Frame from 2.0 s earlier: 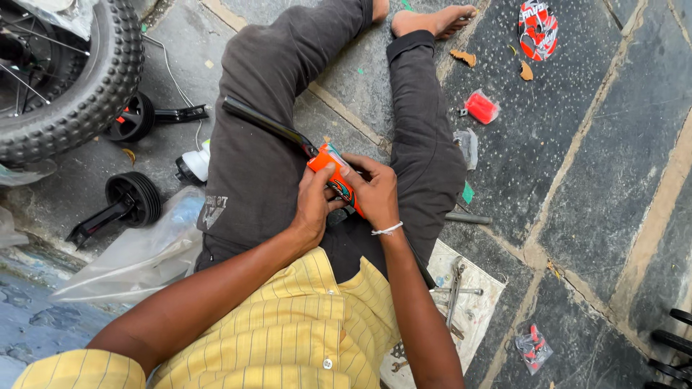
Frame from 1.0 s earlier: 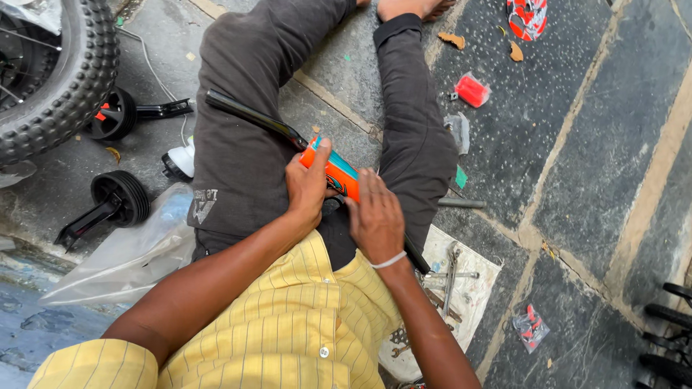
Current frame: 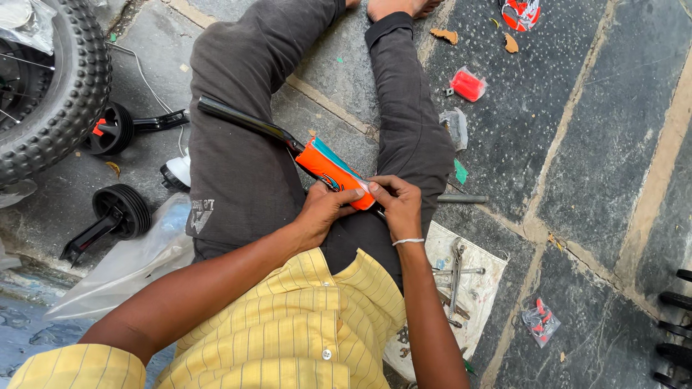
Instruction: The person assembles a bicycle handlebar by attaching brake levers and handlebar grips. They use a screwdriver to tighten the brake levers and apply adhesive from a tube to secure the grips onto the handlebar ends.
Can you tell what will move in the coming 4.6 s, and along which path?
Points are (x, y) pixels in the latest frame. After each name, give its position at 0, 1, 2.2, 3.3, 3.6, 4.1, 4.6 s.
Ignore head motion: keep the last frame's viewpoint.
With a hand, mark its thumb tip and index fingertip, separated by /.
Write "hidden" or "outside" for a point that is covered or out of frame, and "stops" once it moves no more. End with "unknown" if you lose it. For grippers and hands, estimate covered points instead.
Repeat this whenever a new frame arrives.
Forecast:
left hand: (358, 191)/(357, 183) (363, 186)/(356, 185) (315, 146)/(322, 161) (343, 161)/(337, 164) (345, 162)/(340, 165) (343, 167)/(340, 170) (343, 165)/(343, 171)
right hand: (371, 185)/(368, 180) (372, 185)/(370, 185) (349, 205)/(362, 172) (357, 230)/(379, 200) (354, 229)/(375, 198) (355, 233)/(377, 200) (368, 226)/(381, 201)

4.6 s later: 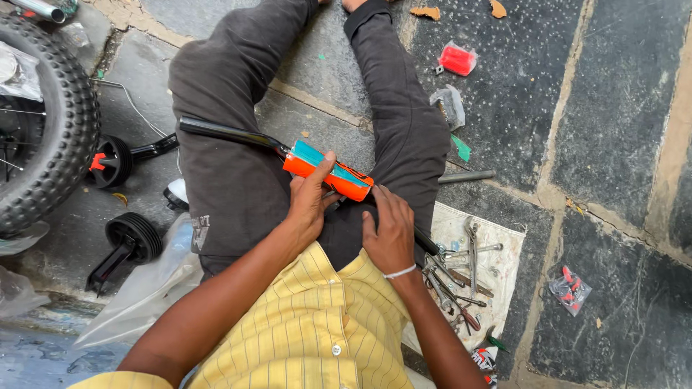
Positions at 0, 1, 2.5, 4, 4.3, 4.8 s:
black handlebar with orange and teal pad: (328, 173) (307, 166) (307, 151) (300, 131) (287, 154) (277, 145)
left hand: (329, 156)/(333, 162) (297, 156)/(316, 140) (296, 152)/(311, 122) (293, 139)/(297, 106) (280, 156)/(285, 126) (272, 157)/(268, 128)
right hand: (366, 213)/(375, 186) (406, 125)/(412, 122) (412, 188)/(414, 184) (396, 134)/(405, 131) (371, 129)/(371, 111) (410, 190)/(422, 182)

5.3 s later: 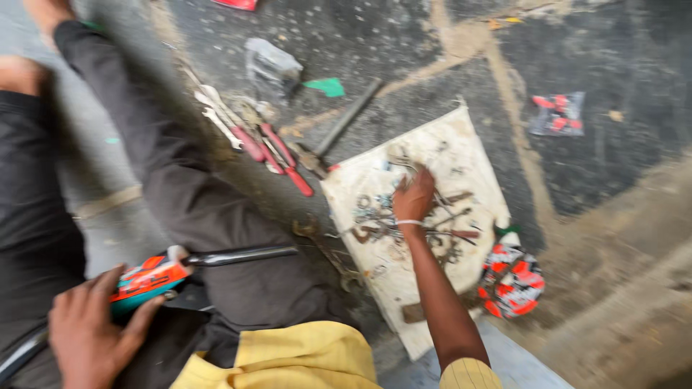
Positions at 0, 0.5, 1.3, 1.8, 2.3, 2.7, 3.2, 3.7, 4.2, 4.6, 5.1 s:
black handlebar with orange and teal pad: (141, 283) (148, 284) (157, 272) (154, 273) (158, 281) (160, 274) (170, 274) (186, 264) (170, 264) (162, 273) (162, 273)
pink-handled screwdriver: (230, 122) (231, 120) (594, 162) (547, 151) (582, 146) (548, 106) (426, 48) (418, 107) (370, 146) stops
clear plastic brake lever bag: (557, 113) (557, 113) (557, 113) (567, 121) (561, 118) (469, 51) (393, 25) (341, 77) (345, 78) (321, 105) (230, 238)
left hand: (154, 302)/(117, 270) (158, 297)/(122, 266) (169, 280)/(137, 264) (172, 279)/(141, 263) (173, 281)/(141, 265) (173, 280)/(142, 265) (173, 288)/(138, 258) (178, 280)/(144, 246) (163, 285)/(127, 249) (142, 286)/(127, 272) (246, 265)/(254, 268)
right hand: (404, 177)/(415, 166) (254, 151)/(255, 138) (581, 174)/(591, 171) (538, 162)/(547, 154) (584, 148)/(586, 160) (568, 121)/(569, 114) (436, 70)/(442, 53) (427, 123)/(432, 120) (316, 106)/(315, 93) (328, 94)/(330, 91) (243, 282)/(235, 278)

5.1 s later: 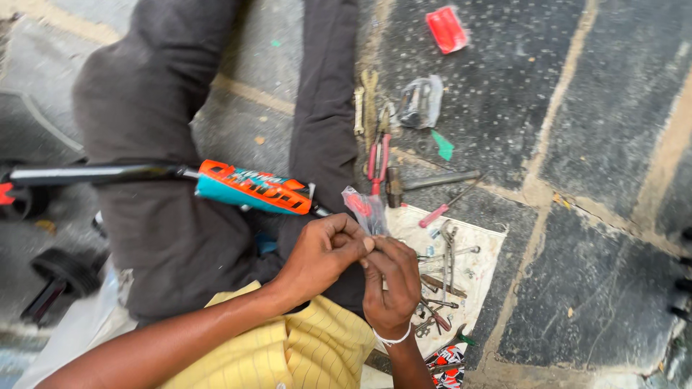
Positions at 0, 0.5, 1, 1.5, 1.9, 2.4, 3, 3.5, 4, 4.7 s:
clear plastic brake lever bag: (365, 212) (354, 228) (365, 227) (365, 227) (366, 230) (367, 236) (370, 234) (376, 224) (381, 230) (368, 228)
left hand: (367, 242)/(363, 246) (337, 252)/(336, 248) (349, 266)/(353, 259) (371, 269)/(355, 272) (360, 275)/(366, 262) (368, 268)/(356, 250) (350, 240)/(346, 231) (366, 264)/(364, 253) (369, 247)/(363, 230) (338, 218)/(341, 211)
right hand: (366, 255)/(370, 250) (405, 254)/(421, 241) (377, 262)/(397, 242) (384, 267)/(402, 252) (379, 265)/(388, 248) (384, 267)/(389, 242) (392, 269)/(406, 249) (391, 246)/(395, 234) (389, 246)/(391, 247) (390, 255)/(403, 243)

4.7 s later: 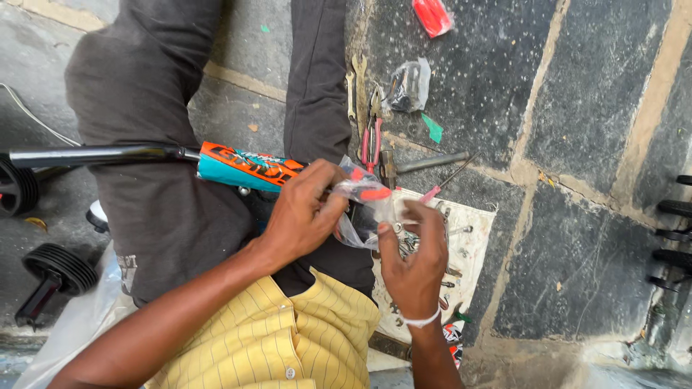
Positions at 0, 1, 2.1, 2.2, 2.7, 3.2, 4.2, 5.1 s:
clear plastic brake lever bag: (368, 202) (308, 165) outside stops
black and orange brake lever: hidden (403, 186) (310, 161) (308, 162) (323, 152) (304, 142) (301, 160) (290, 152)
black and orange brake lever: hidden (425, 215) (399, 203) (393, 201) (362, 177) (351, 177) stops
left hand: (339, 192)/(341, 186) (265, 125)/(257, 127) (312, 156)/(315, 161) (310, 155)/(313, 161) (312, 164)/(317, 166) (318, 161)/(315, 144) (316, 175)/(310, 145) (285, 162)/(285, 142)
right hand: (391, 224)/(402, 213) (430, 222)/(414, 210) (408, 192)/(401, 197) (403, 192)/(395, 196) (374, 180)/(362, 181) (411, 244)/(412, 242) (409, 237)/(413, 233) (392, 216)/(396, 212)

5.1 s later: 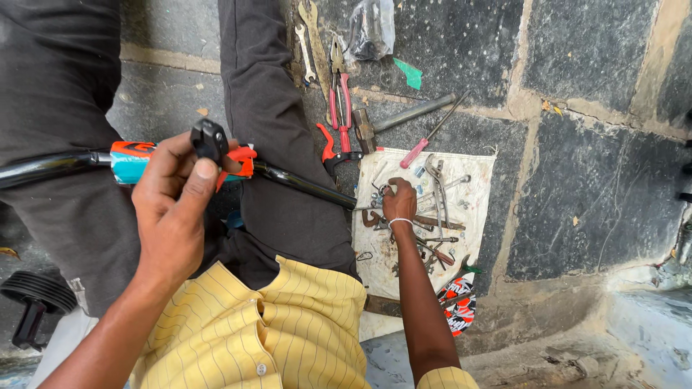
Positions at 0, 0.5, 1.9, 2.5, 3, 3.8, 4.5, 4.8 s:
black and orange brake lever: (218, 151) (253, 193) (233, 225) (232, 240) (234, 227) (249, 290) (246, 260) (244, 254)
thin metal hex key: (381, 191) hidden (307, 245) (314, 235) (310, 222) (351, 271) (345, 254) (324, 258)
left hand: (211, 166)/(212, 140) (259, 207)/(254, 171) (243, 232)/(251, 200) (244, 248)/(257, 220) (244, 232)/(253, 205) (251, 295)/(245, 271) (257, 278)/(250, 257) (256, 268)/(253, 244)
right hand: (388, 187)/(392, 182) (392, 163)/(390, 162) (327, 244)/(299, 258) (333, 236)/(300, 241) (341, 227)/(304, 242) (349, 255)/(318, 257) (350, 262)/(326, 261) (339, 251)/(318, 253)

